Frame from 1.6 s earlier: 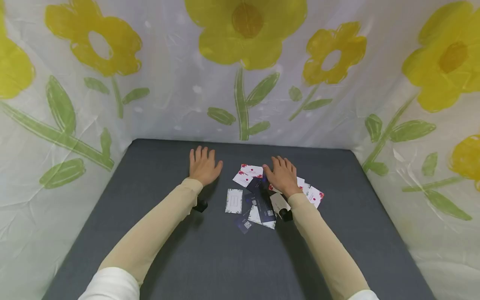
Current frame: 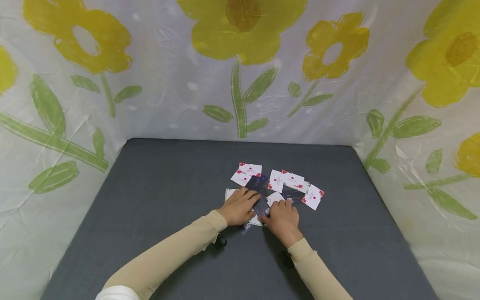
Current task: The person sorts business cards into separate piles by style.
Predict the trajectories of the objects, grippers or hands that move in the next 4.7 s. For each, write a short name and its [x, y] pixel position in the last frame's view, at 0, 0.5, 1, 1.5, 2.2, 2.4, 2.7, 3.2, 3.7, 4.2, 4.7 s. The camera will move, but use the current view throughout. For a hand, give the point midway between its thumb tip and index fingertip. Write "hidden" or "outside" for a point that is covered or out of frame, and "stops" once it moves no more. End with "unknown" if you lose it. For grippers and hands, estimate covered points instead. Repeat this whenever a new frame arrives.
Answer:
dark navy business card: [262, 206] [263, 201] [234, 219] [212, 249] [210, 251] [210, 251] [209, 248] [217, 250] stops
dark navy business card: [245, 228] [245, 228] [245, 228] [245, 228] [245, 228] [245, 228] [245, 228] [245, 228] [245, 228] [244, 219] [246, 216]
left hand: [254, 203] [252, 196] [226, 210] [206, 238] [204, 241] [204, 241] [205, 239] [213, 224] [236, 222] [233, 223] [234, 218]
right hand: [264, 214] [262, 203] [244, 213] [221, 239] [219, 241] [219, 241] [220, 239] [230, 224] [244, 214] [246, 210] [247, 211]

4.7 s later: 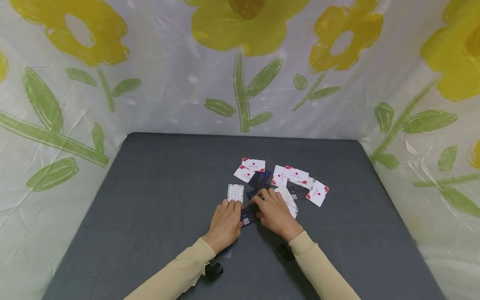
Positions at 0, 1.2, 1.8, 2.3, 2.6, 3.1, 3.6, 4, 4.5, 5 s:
dark navy business card: [249, 215] [212, 241] [211, 250] [211, 249] [209, 250] [209, 251] [218, 254] stops
dark navy business card: [253, 193] [253, 193] [253, 193] [253, 193] [253, 193] [253, 193] [253, 193] [260, 198] [262, 197] [266, 196]
left hand: [237, 215] [202, 228] [199, 238] [200, 239] [200, 239] [200, 238] [206, 220] [242, 200] [254, 195] [255, 197]
right hand: [250, 208] [224, 230] [222, 238] [222, 238] [221, 238] [221, 238] [256, 203] [264, 191] stops

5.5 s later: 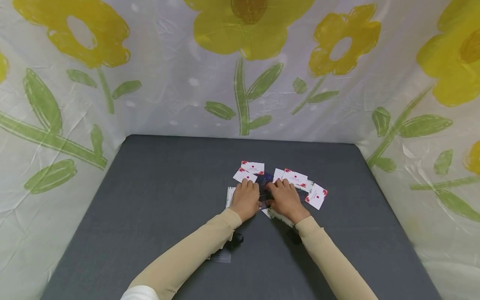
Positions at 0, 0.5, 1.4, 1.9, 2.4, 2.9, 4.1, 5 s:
dark navy business card: [265, 197] [247, 200] [218, 249] stops
dark purple-blue business card: [263, 180] [263, 180] [263, 180] [263, 180] [263, 180] [263, 180] [264, 187] [220, 223]
left hand: [253, 196] [238, 193] [207, 240] [207, 239] [206, 239] [212, 227] [255, 186] [211, 216]
right hand: [263, 195] [252, 196] [225, 240] [225, 241] [224, 241] [234, 226] [264, 182] [229, 218]

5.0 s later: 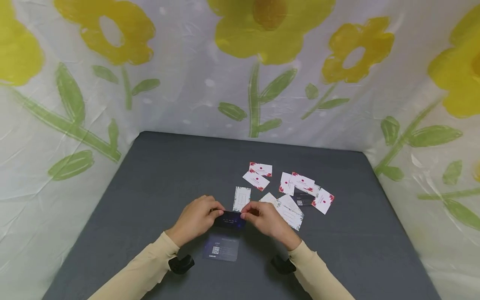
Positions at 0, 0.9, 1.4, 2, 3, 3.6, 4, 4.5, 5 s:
dark purple-blue business card: [231, 219] [224, 247] [223, 247] [223, 254] stops
dark navy business card: [303, 198] [303, 198] [303, 198] [300, 198] [305, 197] [306, 200] [308, 200] [309, 199] [303, 188]
left hand: [220, 212] [213, 236] [216, 225] [263, 199] [295, 199] [294, 203] [294, 204] [296, 200] [288, 188]
right hand: [237, 215] [232, 238] [232, 237] [296, 199] [301, 200] [302, 203] [303, 204] [304, 203] [303, 186]

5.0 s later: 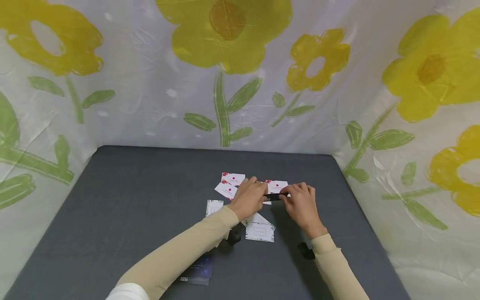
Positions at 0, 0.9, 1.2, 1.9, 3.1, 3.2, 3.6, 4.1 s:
dark navy business card: [275, 197] [189, 261] [185, 268] [183, 273] [185, 267] [185, 268] [183, 268] [186, 270]
left hand: [261, 197] [186, 243] [182, 253] [186, 252] [184, 261] [185, 261] [186, 262] [216, 206]
right hand: [276, 194] [208, 246] [203, 256] [196, 260] [201, 265] [199, 266] [195, 266] [239, 209]

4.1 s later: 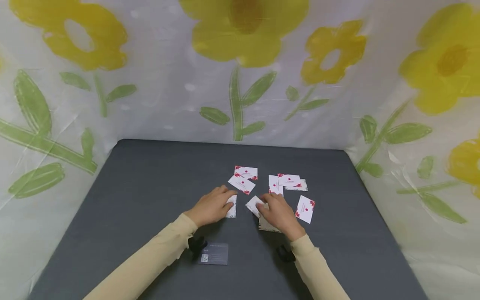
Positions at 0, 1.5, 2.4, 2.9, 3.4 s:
white card with red flowers: [241, 183] [246, 176] [253, 250] stops
left hand: [231, 198] [235, 174] [241, 240] [240, 241] [243, 227]
right hand: [253, 202] [252, 177] [260, 242] [259, 244] [260, 225]

